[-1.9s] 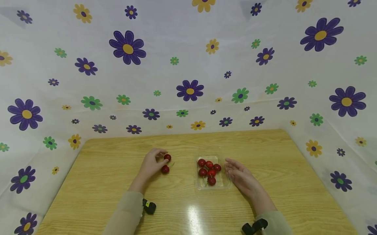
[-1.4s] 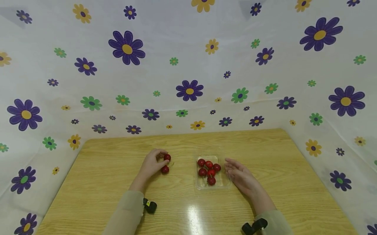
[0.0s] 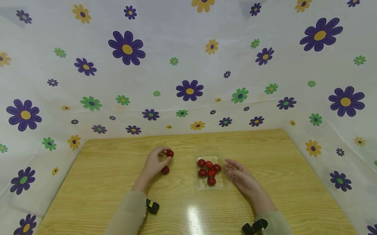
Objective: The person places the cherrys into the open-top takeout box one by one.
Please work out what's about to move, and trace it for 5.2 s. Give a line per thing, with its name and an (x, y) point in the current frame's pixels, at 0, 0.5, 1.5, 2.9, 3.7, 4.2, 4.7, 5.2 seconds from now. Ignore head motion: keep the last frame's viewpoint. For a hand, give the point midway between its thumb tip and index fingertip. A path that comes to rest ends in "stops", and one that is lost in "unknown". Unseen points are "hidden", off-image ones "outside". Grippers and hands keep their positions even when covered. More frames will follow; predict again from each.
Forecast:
dark red cherry: (170, 153) (175, 152) (192, 154) (210, 159) (208, 160) (212, 159) stops
left hand: (173, 152) (178, 151) (195, 152) (211, 158) (211, 159) (210, 157) (204, 156) (199, 157)

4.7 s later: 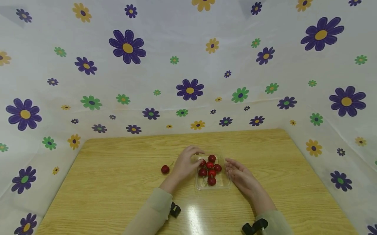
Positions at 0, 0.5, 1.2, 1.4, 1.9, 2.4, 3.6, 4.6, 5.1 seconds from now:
dark red cherry: (165, 170) (165, 170) (165, 170) (165, 170) (165, 170) (165, 170) (165, 169) (166, 166) (170, 163)
left hand: (205, 155) (200, 156) (190, 159) (189, 160) (183, 161) (176, 163) (168, 168) (169, 165) (173, 162)

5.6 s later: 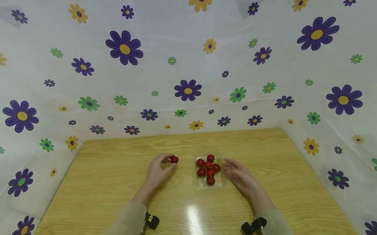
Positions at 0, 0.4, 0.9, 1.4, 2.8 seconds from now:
dark red cherry: (174, 159) (180, 157) (190, 157) (198, 155) (205, 158)
left hand: (177, 158) (183, 156) (192, 156) (199, 153) (207, 157)

